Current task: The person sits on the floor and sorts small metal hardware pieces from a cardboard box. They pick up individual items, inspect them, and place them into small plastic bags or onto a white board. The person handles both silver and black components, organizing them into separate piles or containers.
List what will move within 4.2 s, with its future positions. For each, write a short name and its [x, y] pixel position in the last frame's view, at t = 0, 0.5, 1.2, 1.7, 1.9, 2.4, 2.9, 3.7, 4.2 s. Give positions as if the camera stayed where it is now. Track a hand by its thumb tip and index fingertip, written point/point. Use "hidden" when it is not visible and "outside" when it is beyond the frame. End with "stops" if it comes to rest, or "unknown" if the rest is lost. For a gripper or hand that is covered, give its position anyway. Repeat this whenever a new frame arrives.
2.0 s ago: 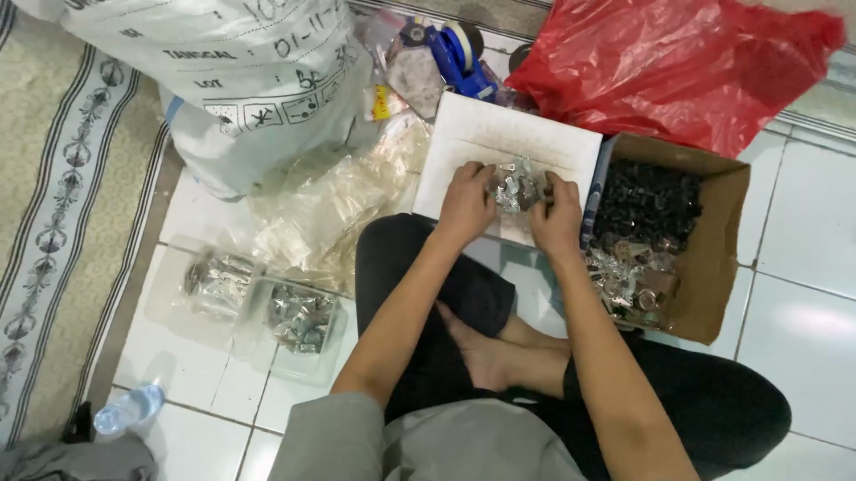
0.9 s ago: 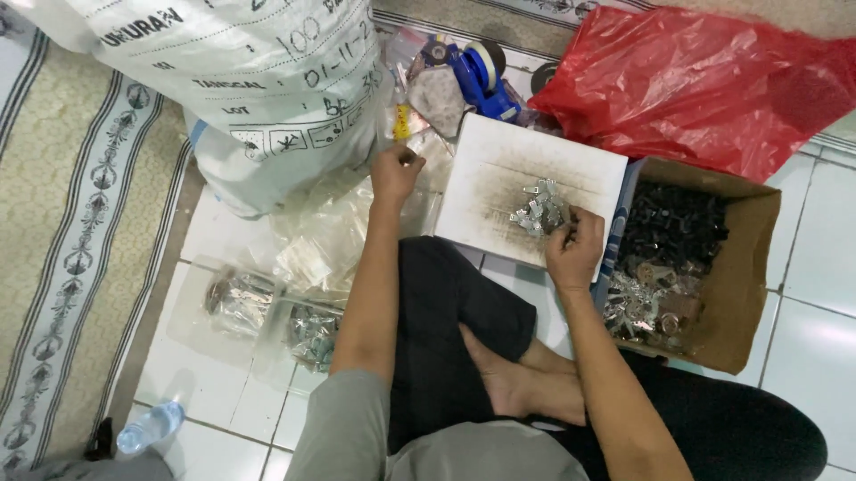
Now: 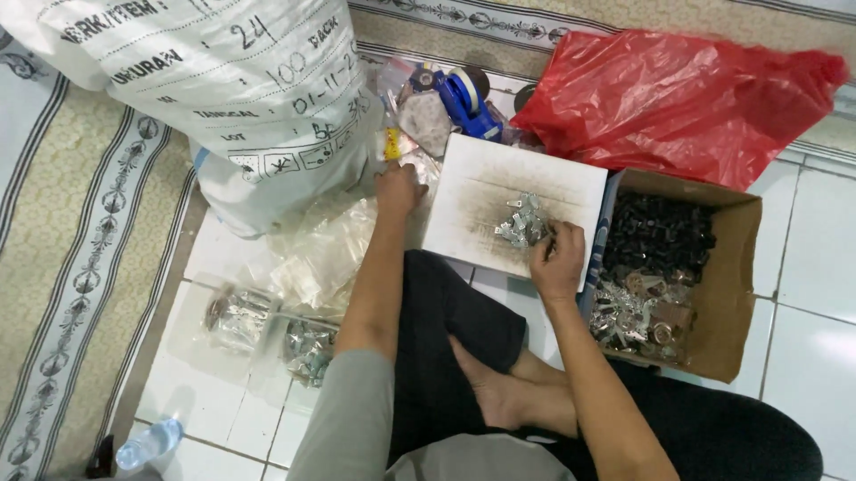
small clear plastic bag: hidden [396, 176] [511, 289] [527, 306] [525, 311] [520, 302] [513, 288] [485, 240] [486, 242]
left hand: [421, 186]/[411, 170] [405, 174]/[394, 165] [498, 266]/[499, 260] [531, 315]/[526, 307] [522, 312]/[521, 307] [513, 305]/[511, 297] [527, 300]/[530, 265] [500, 246]/[491, 214] [503, 248]/[494, 215]
right hand: [549, 236]/[548, 222] [553, 238]/[557, 219] [535, 291]/[533, 288] [529, 317]/[536, 298] [521, 329]/[529, 304] [527, 303]/[529, 294] [532, 279]/[533, 277] [514, 233]/[525, 215] [533, 225]/[534, 216]

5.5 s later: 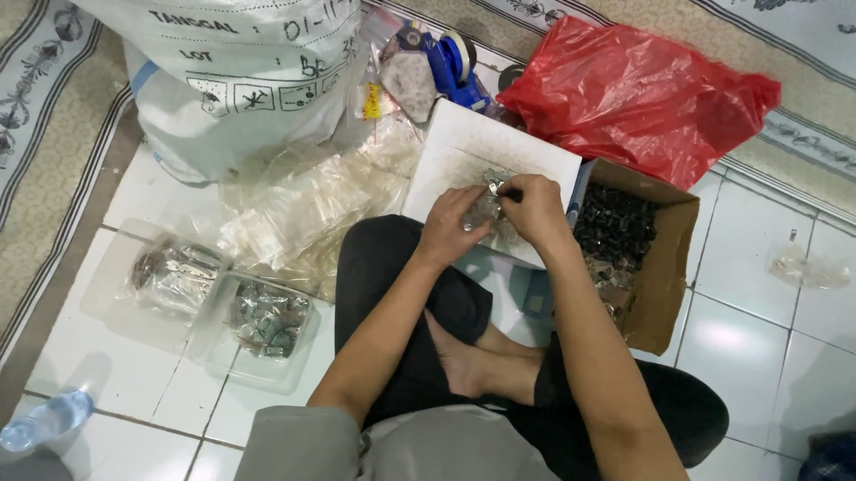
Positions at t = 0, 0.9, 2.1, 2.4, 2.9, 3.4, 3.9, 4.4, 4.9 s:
right hand: [502, 202]/[496, 191] [490, 194]/[483, 185] [500, 198]/[501, 184] [513, 189]/[519, 178] [494, 180]/[501, 171] [491, 188]/[498, 178] [493, 198]/[498, 187] [490, 201]/[491, 178] [501, 196]/[510, 183]

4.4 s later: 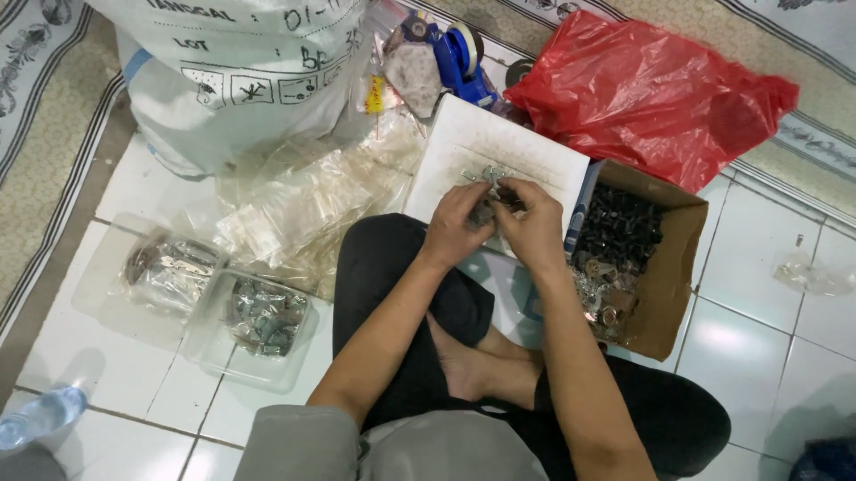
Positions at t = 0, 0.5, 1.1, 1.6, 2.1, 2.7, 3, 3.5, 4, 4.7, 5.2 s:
small clear plastic bag: [481, 210] [483, 208] [475, 198] [467, 196] [463, 199] [463, 196] [470, 203] [491, 206] [500, 204] [508, 205] [507, 199]
bunch of small silver metal pieces: [491, 180] [495, 182] [505, 195] [504, 189] [496, 176] [482, 180] [516, 202] [513, 194] [524, 202] stops
left hand: [493, 220]/[491, 183] [499, 214]/[492, 181] [492, 205]/[476, 170] [485, 203]/[469, 168] [482, 197]/[465, 165] [479, 196]/[464, 166] [488, 200]/[476, 170] [504, 212]/[499, 178] [512, 212]/[507, 176] [527, 211]/[520, 173] [521, 205]/[516, 169]
right hand: [496, 204]/[498, 181] [507, 199]/[517, 185] [510, 255]/[526, 230] [508, 212]/[520, 194] [477, 188]/[512, 157] [470, 195]/[458, 172] [499, 209]/[504, 181] [514, 207]/[495, 195] [534, 188]/[528, 176] [535, 192]/[523, 180] [525, 186]/[517, 165]

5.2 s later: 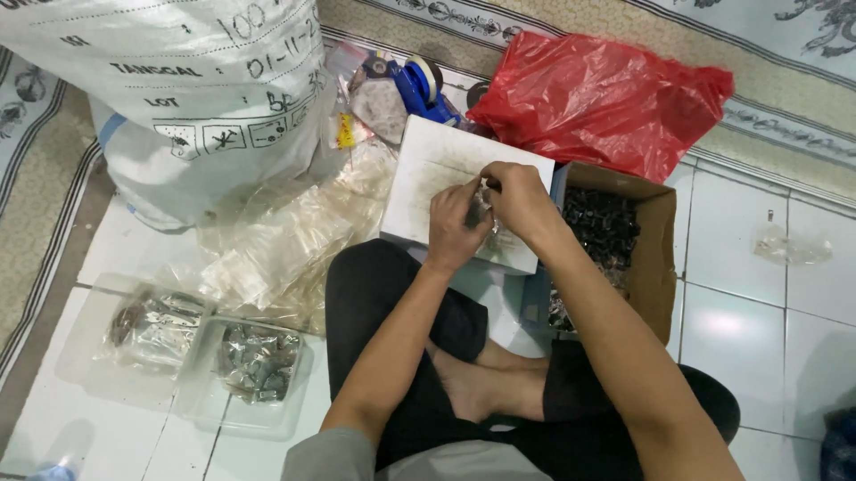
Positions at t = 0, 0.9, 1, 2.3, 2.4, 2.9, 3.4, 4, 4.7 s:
small clear plastic bag: [477, 207] [472, 204] [471, 203] [448, 195] [445, 195] [450, 196] [466, 199] [473, 201] [472, 203]
bunch of small silver metal pieces: [486, 199] [485, 208] [485, 209] [482, 201] [483, 201] [454, 198] [468, 202] stops
left hand: [492, 211]/[481, 177] [473, 196]/[480, 187] [473, 196]/[480, 187] [465, 198]/[448, 174] [462, 196]/[444, 174] [468, 199]/[451, 176] [487, 206]/[466, 173] [486, 212]/[472, 182] [484, 216]/[475, 181]
right hand: [491, 191]/[481, 174] [495, 192]/[483, 162] [496, 192]/[484, 160] [490, 220]/[492, 208] [486, 212]/[494, 197] [479, 209]/[474, 197] [490, 215]/[484, 208] [506, 188]/[512, 173] [484, 191]/[482, 181]

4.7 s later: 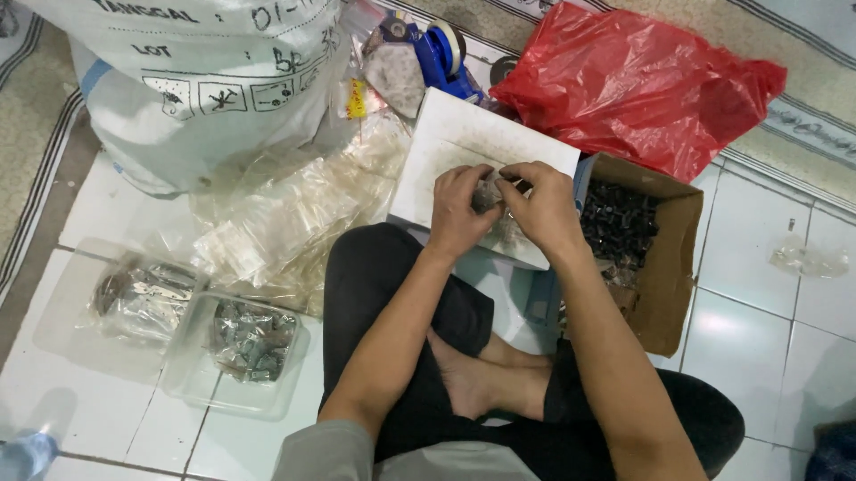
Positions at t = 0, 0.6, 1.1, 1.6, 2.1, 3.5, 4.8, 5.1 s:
small clear plastic bag: [487, 192] [468, 183] [465, 181] [473, 184] [477, 180] [471, 182] [475, 180] [479, 183]
bunch of small silver metal pieces: [486, 198] [470, 186] [465, 184] [471, 188] [473, 186] [469, 185] [472, 184] [476, 187]
left hand: [498, 207]/[492, 169] [488, 190]/[471, 158] [483, 188]/[467, 156] [488, 194]/[474, 160] [491, 192]/[477, 157] [487, 191]/[474, 156] [494, 189]/[478, 155] [494, 195]/[483, 157]
right hand: [502, 182]/[500, 171] [507, 214]/[517, 197] [489, 195]/[490, 183] [507, 178]/[511, 164] [494, 161]/[495, 146] [485, 174]/[492, 158] [519, 176]/[527, 169] [495, 177]/[492, 164]

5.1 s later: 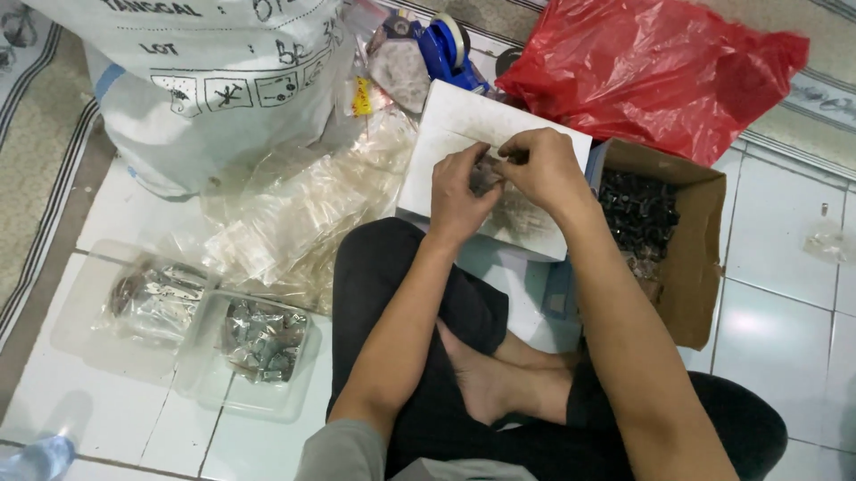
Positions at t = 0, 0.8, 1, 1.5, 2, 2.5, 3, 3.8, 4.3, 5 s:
small clear plastic bag: [484, 174] [509, 194] [519, 218] [547, 250] [572, 268] [562, 254] [530, 225] [520, 211] [517, 213] [503, 222]
bunch of small silver metal pieces: [481, 178] [508, 199] [518, 223] [546, 253] [571, 271] [561, 255] [530, 228] [520, 211] [517, 213] [503, 224]
left hand: [500, 185]/[487, 146] [502, 193]/[500, 174] [511, 207]/[515, 203] [552, 247]/[560, 240] [576, 256]/[573, 258] [554, 235]/[557, 237] [518, 217]/[505, 199] [507, 234]/[517, 194] [515, 231]/[518, 192] [502, 229]/[493, 215]
right hand: [500, 165]/[497, 152] [531, 189]/[527, 182] [540, 202]/[538, 200] [560, 238]/[561, 233] [583, 256]/[583, 253] [578, 255]/[570, 243] [547, 226]/[548, 214] [519, 237]/[529, 199] [516, 241]/[525, 199] [520, 220]/[527, 209]

